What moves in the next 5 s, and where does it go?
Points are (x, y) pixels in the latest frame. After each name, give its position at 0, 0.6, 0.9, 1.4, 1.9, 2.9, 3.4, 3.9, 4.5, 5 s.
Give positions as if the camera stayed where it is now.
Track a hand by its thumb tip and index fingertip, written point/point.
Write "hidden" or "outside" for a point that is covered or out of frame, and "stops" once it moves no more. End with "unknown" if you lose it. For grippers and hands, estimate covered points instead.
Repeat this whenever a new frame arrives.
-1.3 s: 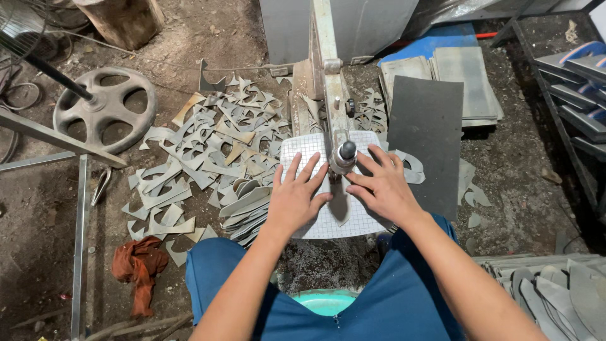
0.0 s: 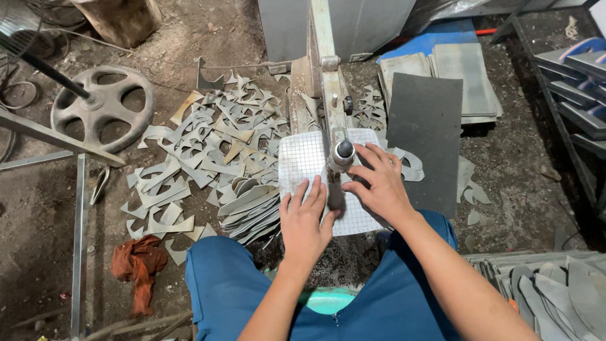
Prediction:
small grey curved sheet piece: (358, 171) (358, 173) (357, 174) (353, 173) (351, 174) (348, 174) (350, 174) (354, 170) (407, 172) (390, 155)
left hand: (335, 213)/(322, 186) (327, 209)/(320, 182) (323, 205)/(320, 179) (319, 200)/(320, 178) (315, 193)/(317, 175) (312, 183)/(315, 169) (312, 179)/(317, 164) (314, 164)/(320, 149) (260, 206)/(240, 191) (272, 213)/(261, 197)
right hand: (343, 188)/(351, 175) (347, 186)/(353, 177) (346, 186)/(353, 177) (345, 186)/(354, 178) (344, 188)/(358, 182) (354, 191)/(357, 181) (352, 192)/(358, 185) (349, 186)/(356, 177) (420, 195)/(440, 189) (411, 208)/(421, 205)

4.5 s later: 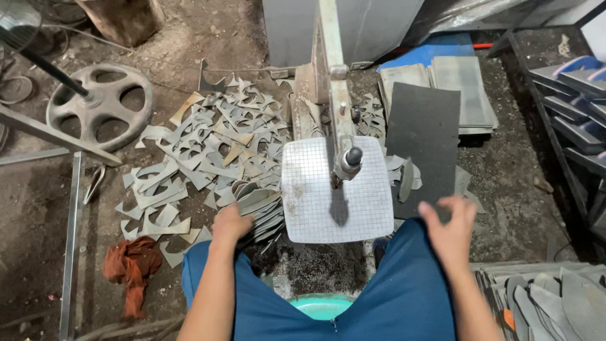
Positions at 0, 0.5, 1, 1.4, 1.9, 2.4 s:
small grey curved sheet piece: (406, 180) (389, 163) stops
grey insole-shaped sheet piece: (254, 200) (254, 200) (257, 196) (238, 177) (319, 203) (316, 158)
left hand: (260, 210)/(240, 194) (271, 217)/(260, 201) (271, 198)/(263, 198) (218, 177)/(211, 176) (273, 199)/(271, 196) (286, 224)/(270, 211)
right hand: (419, 204)/(439, 198) (409, 216)/(420, 213) (409, 214)/(418, 211) (408, 214)/(416, 211) (427, 190)/(425, 187) (378, 185)/(376, 171)

